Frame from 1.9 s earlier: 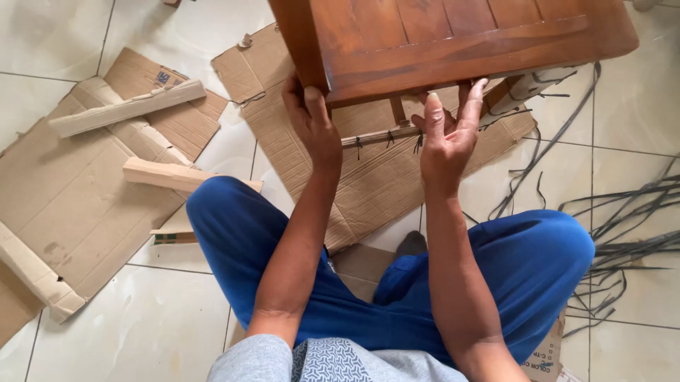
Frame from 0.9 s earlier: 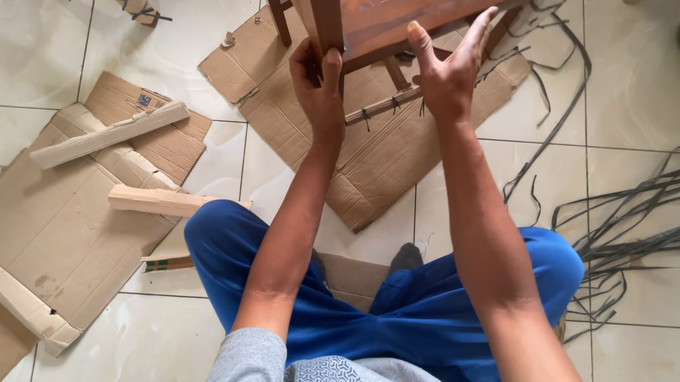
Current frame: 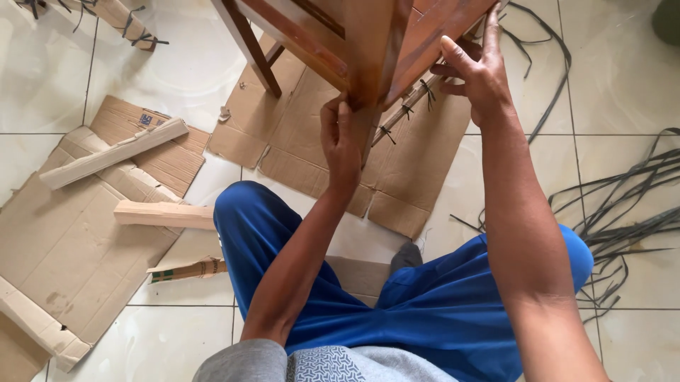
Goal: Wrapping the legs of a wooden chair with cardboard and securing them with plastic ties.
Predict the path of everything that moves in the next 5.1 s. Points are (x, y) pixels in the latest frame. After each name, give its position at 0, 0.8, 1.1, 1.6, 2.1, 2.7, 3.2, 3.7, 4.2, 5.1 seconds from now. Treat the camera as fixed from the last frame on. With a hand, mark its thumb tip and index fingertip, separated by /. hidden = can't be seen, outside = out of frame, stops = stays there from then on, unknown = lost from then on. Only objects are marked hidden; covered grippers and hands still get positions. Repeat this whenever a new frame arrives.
wooden chair: (356, 42) (360, 75) stops
folded cardboard sleeve: (177, 215) (177, 215) (177, 215) (177, 215) (177, 215) (170, 242) (171, 243) (184, 235) (237, 213) (252, 202)
left hand: (344, 109)/(350, 101) (382, 198)/(378, 199) (381, 212)/(377, 211) (360, 217)/(358, 215) (311, 229)/(307, 226) (254, 235)/(245, 231) (234, 244)/(216, 261) (244, 246)/(238, 250) (268, 244)/(264, 239) (287, 219)/(287, 220)
right hand: (444, 46)/(489, 5) (394, 185)/(396, 182) (392, 209)/(394, 204) (369, 215)/(367, 211) (323, 230)/(324, 225) (310, 243)/(311, 236) (309, 247)/(311, 239) (312, 249)/(312, 242) (312, 224)/(313, 213) (309, 215)/(313, 221)

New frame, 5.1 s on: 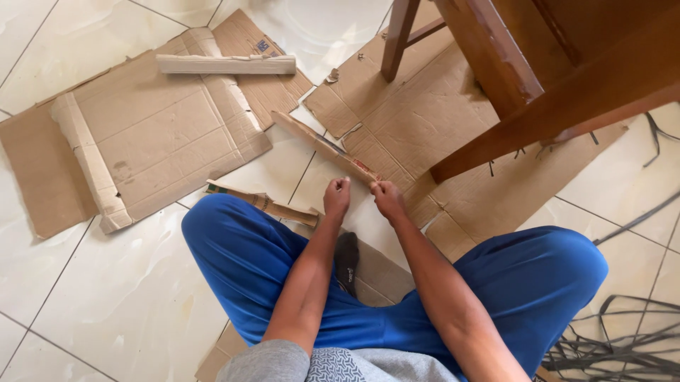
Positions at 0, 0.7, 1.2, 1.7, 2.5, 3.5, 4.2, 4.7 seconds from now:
folded cardboard sleeve: (327, 149) (414, 153) (462, 187) (481, 171) (457, 175) (471, 170) stops
black plastic tie: (592, 284) (592, 284) (592, 284) (592, 284) (592, 284) (592, 284) (572, 242) (488, 208)
black plastic tie: (521, 287) (521, 287) (521, 287) (521, 287) (521, 287) (521, 287) (532, 248) (457, 254)
left hand: (348, 179)/(345, 181) (411, 148)/(395, 137) (451, 188)/(462, 176) (460, 172)/(459, 144) (429, 198)/(420, 184) (471, 251)/(465, 248) (477, 242)/(472, 241) (467, 232)/(461, 233)
right hand: (370, 185)/(370, 193) (445, 209)/(443, 213) (469, 198)/(475, 192) (479, 178)/(490, 166) (481, 181)/(496, 168) (508, 267)/(519, 271) (507, 256)/(517, 247) (480, 240)/(480, 239)

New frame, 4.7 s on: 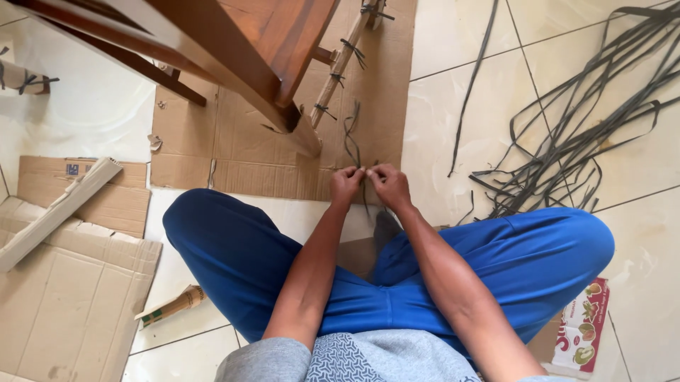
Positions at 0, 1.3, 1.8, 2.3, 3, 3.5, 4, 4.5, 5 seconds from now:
folded cardboard sleeve: (301, 135) (282, 145) (276, 117) (267, 128) (266, 149) (262, 133) stops
black plastic tie: (352, 143) (321, 99) (308, 97) (286, 123) (227, 105) (243, 141) (255, 140) (279, 140) (278, 143)
black plastic tie: (367, 196) (308, 220) stops
left hand: (363, 170)/(362, 173) (308, 148)/(253, 143) (307, 124)/(276, 94) (307, 131)/(287, 103) (251, 107)/(255, 98) (253, 124)/(254, 125) (256, 136)/(258, 137) (270, 146)/(270, 151) (298, 158)/(294, 163)
right hand: (368, 173)/(370, 171) (331, 111)/(327, 104) (317, 116)/(314, 107) (285, 140)/(294, 131) (266, 124)/(279, 119) (258, 126)/(275, 108) (294, 127)/(292, 118) (290, 125)/(293, 129) (287, 130)/(293, 128)

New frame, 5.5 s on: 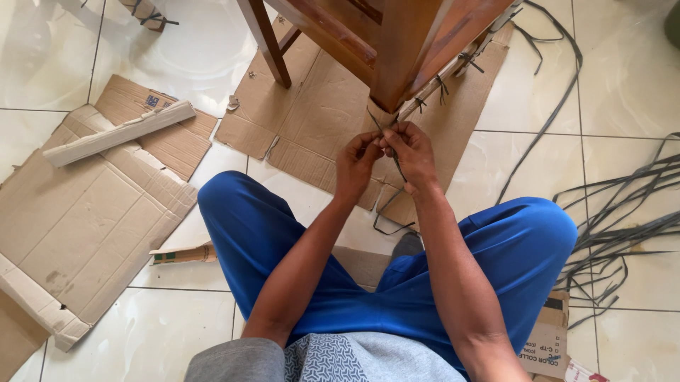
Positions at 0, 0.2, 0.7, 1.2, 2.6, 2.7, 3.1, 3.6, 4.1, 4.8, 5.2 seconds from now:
black plastic tie: (384, 136) (382, 132) (381, 130) (378, 128) (370, 122) (371, 124) (379, 130) (378, 117) (378, 115) (375, 119) (377, 123)
left hand: (378, 141)/(381, 134) (376, 140)/(378, 136) (380, 141)/(380, 135) (379, 137)/(379, 143) (371, 140)/(374, 132) (372, 141)/(372, 135) (370, 143)/(368, 145) (356, 120)/(356, 126) (355, 126)/(350, 134) (374, 136)/(369, 141) (374, 128)/(371, 129)
right hand: (386, 130)/(389, 130) (384, 133)/(387, 131) (389, 145)/(386, 141) (397, 142)/(383, 136) (383, 140)/(374, 134) (385, 143)/(374, 134) (394, 135)/(390, 131) (404, 120)/(407, 119) (397, 118)/(400, 120) (379, 131)/(371, 121) (382, 133)/(376, 126)

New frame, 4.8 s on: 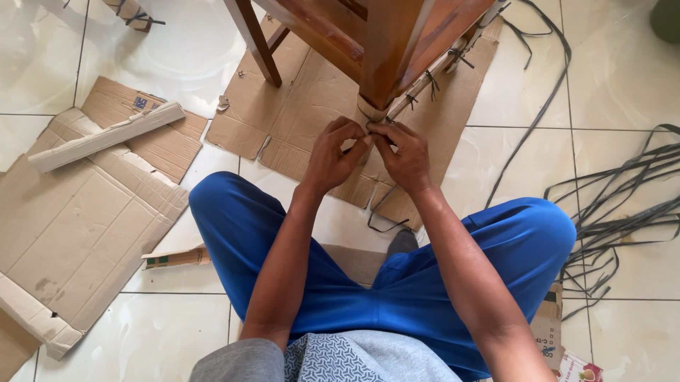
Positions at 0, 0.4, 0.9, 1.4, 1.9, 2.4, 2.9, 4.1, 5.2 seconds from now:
black plastic tie: (373, 209) (373, 209) (373, 209) (373, 209) (373, 209) (373, 209) (373, 209) (373, 209) (383, 177)
left hand: (370, 138)/(365, 143) (370, 130)/(367, 131) (369, 123)/(367, 126) (367, 120)/(368, 126) (367, 123)/(366, 127) (366, 125)/(363, 123) (364, 113)/(361, 113) (366, 111)/(366, 105) (376, 175)/(373, 174)
right hand: (375, 133)/(367, 123) (378, 135)/(372, 128) (374, 136)/(369, 133) (374, 128)/(379, 127) (373, 130)/(371, 122) (370, 135)/(367, 126) (378, 133)/(381, 131) (375, 146)/(375, 143) (376, 189)/(374, 190)

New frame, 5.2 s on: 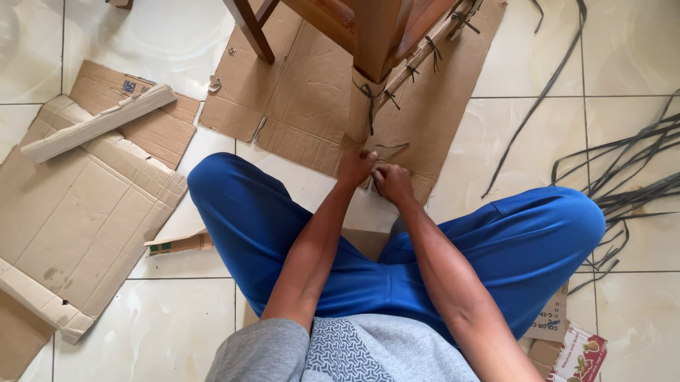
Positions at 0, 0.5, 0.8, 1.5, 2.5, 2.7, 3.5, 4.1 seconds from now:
black plastic tie: (380, 159) (386, 159) (423, 128) (390, 88) (353, 68) (353, 69) (352, 113) (385, 107)
left hand: (374, 156)/(371, 155) (363, 135)/(349, 123) (381, 127)/(336, 79) (385, 127)/(372, 89) (344, 84)/(353, 72) (353, 78)/(363, 70) (349, 108)/(349, 115) (363, 120)/(364, 121)
right hand: (374, 172)/(372, 172) (383, 159)/(384, 157) (425, 127)/(422, 122) (390, 89)/(386, 86) (360, 105)/(369, 98) (361, 105)/(368, 98) (362, 105)/(381, 94) (367, 107)/(386, 98)

